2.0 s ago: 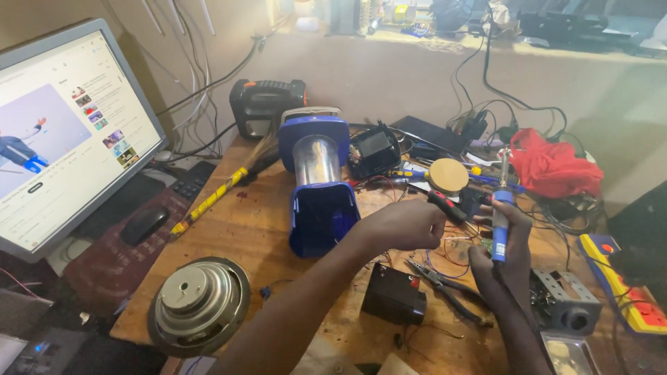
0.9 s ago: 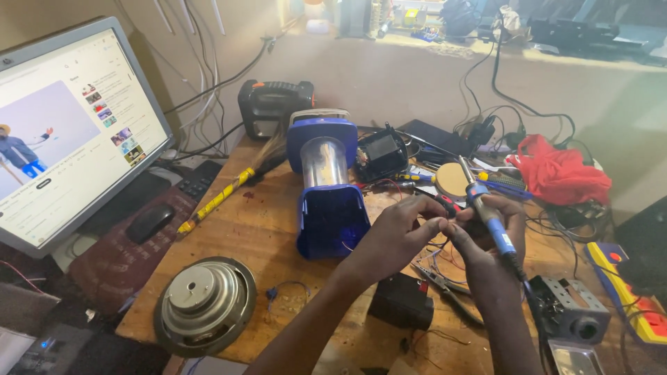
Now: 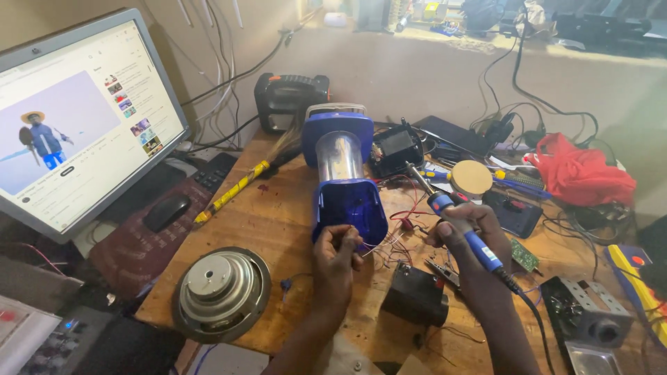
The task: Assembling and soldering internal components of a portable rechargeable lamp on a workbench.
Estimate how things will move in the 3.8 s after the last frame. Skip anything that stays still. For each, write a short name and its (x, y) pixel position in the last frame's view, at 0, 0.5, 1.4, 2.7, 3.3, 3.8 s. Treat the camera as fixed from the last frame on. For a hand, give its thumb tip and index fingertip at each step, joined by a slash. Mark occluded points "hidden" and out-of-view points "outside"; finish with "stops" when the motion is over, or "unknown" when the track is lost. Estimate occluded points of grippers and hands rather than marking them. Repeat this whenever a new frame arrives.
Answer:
blue soldering iron: (460, 224) (418, 239) (403, 230) (405, 230) (404, 228) (376, 234)
thin white wire: (375, 246) (371, 244) (364, 243) (363, 243) (358, 242) (355, 245)
left hand: (353, 232)/(354, 232) (337, 222)/(342, 227) (343, 225)/(341, 220) (337, 229)/(336, 220) (336, 222)/(341, 223) (326, 220)/(334, 222)
right hand: (443, 227)/(450, 218) (406, 244)/(406, 236) (387, 236)/(386, 227) (398, 233)/(393, 222) (396, 233)/(392, 223) (362, 241)/(355, 229)

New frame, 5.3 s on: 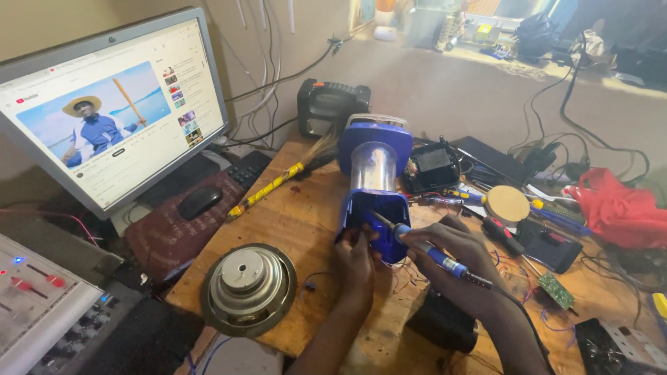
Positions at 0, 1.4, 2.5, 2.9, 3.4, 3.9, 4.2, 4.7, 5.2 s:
blue soldering iron: (422, 246) (406, 241) (402, 239) (401, 239) (407, 242) (425, 244) (435, 242) (447, 245) (437, 268)
left hand: (369, 227)/(368, 225) (364, 224)/(365, 224) (365, 227)/(365, 224) (367, 223)/(365, 221) (364, 226)/(366, 227) (365, 223)/(366, 223) (365, 222)/(367, 228) (367, 231)/(362, 231) (380, 246)/(373, 236)
right hand: (411, 250)/(402, 239) (394, 247)/(385, 236) (391, 248)/(382, 234) (391, 249)/(383, 235) (395, 249)/(387, 236) (411, 248)/(404, 237) (420, 245)/(412, 234) (435, 248)/(425, 238) (424, 265)/(417, 257)

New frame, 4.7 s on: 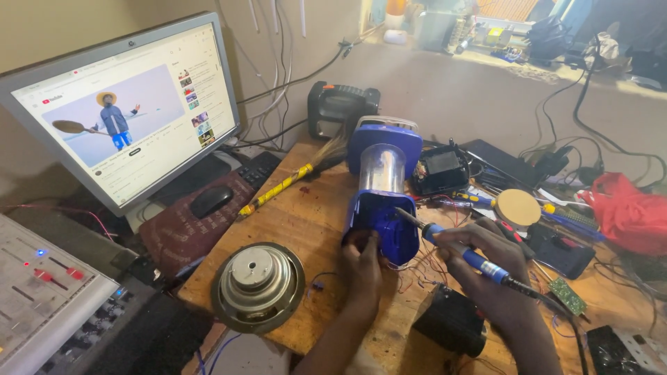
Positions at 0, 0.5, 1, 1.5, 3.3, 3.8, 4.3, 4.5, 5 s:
blue soldering iron: (456, 248) (447, 270) (469, 275) (541, 284) hidden outside outside outside outside
thin white wire: (394, 266) (403, 267) (402, 266) (404, 265) (464, 267) (460, 264) stops
left hand: (376, 233)/(371, 233) (389, 248)/(382, 238) (388, 235)/(388, 228) (393, 238)/(391, 238) (452, 257)/(456, 258) (451, 255)/(454, 257) (447, 251)/(452, 252) stops
right hand: (444, 250)/(434, 240) (433, 267)/(426, 259) (451, 268)/(446, 260) (529, 279)/(526, 270) unknown

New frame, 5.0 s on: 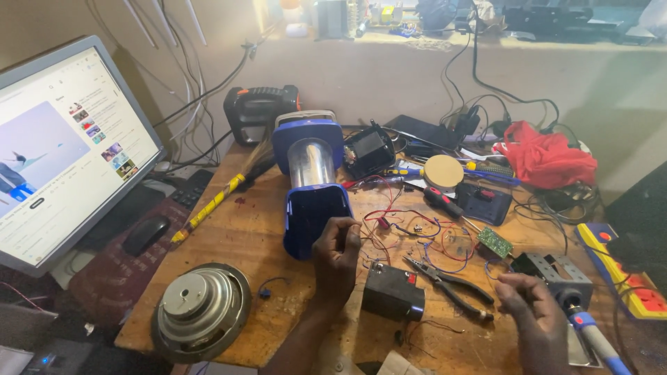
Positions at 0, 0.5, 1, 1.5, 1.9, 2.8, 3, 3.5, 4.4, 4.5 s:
black rectangular battery: (392, 292) (392, 292) (386, 280) stops
thin white wire: (367, 233) (375, 245) (370, 248) (377, 251) (378, 250) (372, 250) (373, 248) (361, 248) (341, 250) (341, 250)
long red wire: (402, 211) (402, 211) (402, 211) (402, 211) (402, 211) (377, 210) (388, 192) (403, 152) (400, 143) (409, 156)
left hand: (354, 228)/(360, 230) (365, 240)/(370, 246) (361, 246)/(369, 254) (366, 255)/(372, 257) (368, 253)/(370, 257) (371, 253)/(370, 257) (370, 253)/(370, 253) (399, 221)/(392, 187) (388, 171)/(404, 156) (394, 158)/(407, 150)
right hand: (503, 290)/(499, 283) (404, 317)/(406, 267) (388, 298)/(385, 264) (406, 267)/(396, 256) (402, 260)/(397, 259) (389, 211)/(385, 209) (406, 187)/(401, 177) (416, 174)/(397, 162) (415, 186)/(429, 171) (408, 194)/(419, 180)

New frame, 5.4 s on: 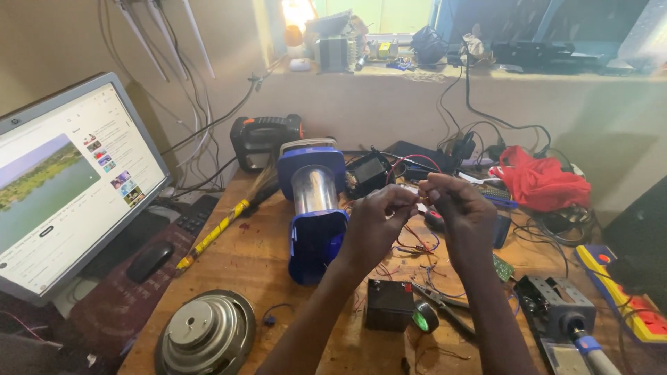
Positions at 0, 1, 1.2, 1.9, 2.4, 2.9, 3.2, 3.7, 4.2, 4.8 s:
black rectangular battery: (389, 304) (389, 304) (389, 304) (377, 295) (367, 301) stops
thin white wire: (346, 276) (346, 276) (336, 278) (335, 281) (339, 284) (347, 275) (328, 277) (329, 277) (336, 266) (310, 262)
long red wire: (414, 158) (400, 203) (369, 228) stops
left hand: (414, 208)/(418, 196) (329, 271)/(327, 255) (331, 272)/(326, 261) (326, 266)/(320, 251) (328, 264)/(326, 253) (342, 262)/(329, 251) (326, 279)/(324, 261) (316, 280)/(320, 269) (326, 271)/(326, 262) (337, 286)/(345, 278)
right hand: (430, 193)/(428, 179) (395, 225)/(395, 214) (382, 260)/(376, 244) (385, 317)/(370, 283) (371, 322)/(356, 286) (352, 283)/(352, 276) (379, 250)/(377, 251) (395, 244)/(388, 234) (382, 265)/(375, 238) (380, 269)/(373, 245)

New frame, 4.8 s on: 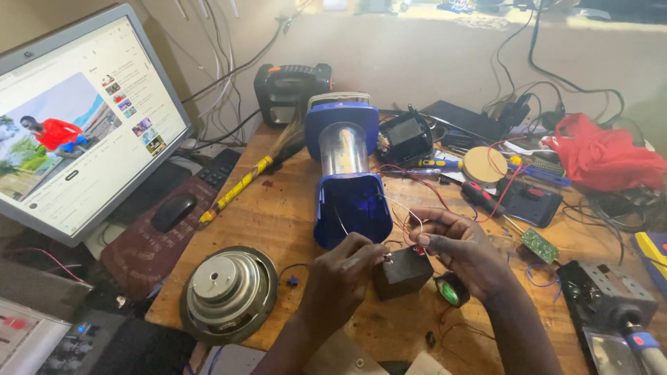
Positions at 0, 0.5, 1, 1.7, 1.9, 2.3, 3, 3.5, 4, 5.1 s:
thin white wire: (345, 229) (345, 226) (344, 223) (393, 242) (392, 244) (376, 234) (380, 249) (362, 230) (353, 220) (351, 219)
thin white wire: (410, 213) (411, 213) (414, 209) (375, 207) (375, 214) (384, 223) (379, 223) (380, 221) (379, 215) (377, 224)
left hand: (373, 257)/(382, 249) (381, 256)/(382, 254) (381, 254)/(383, 251) (388, 226)/(378, 206) (387, 226)/(381, 200) (369, 238)/(371, 229) (369, 242)/(370, 234) (377, 254)/(381, 249) (377, 258)/(380, 258) (376, 259)/(377, 259)
right hand: (420, 241)/(412, 214) (422, 240)/(414, 213) (429, 235)/(424, 207) (392, 224)/(380, 220) (390, 226)/(383, 222) (414, 224)/(411, 228) (403, 232)/(404, 229) (398, 227)/(395, 231) (402, 233)/(399, 229) (407, 241)/(395, 220)

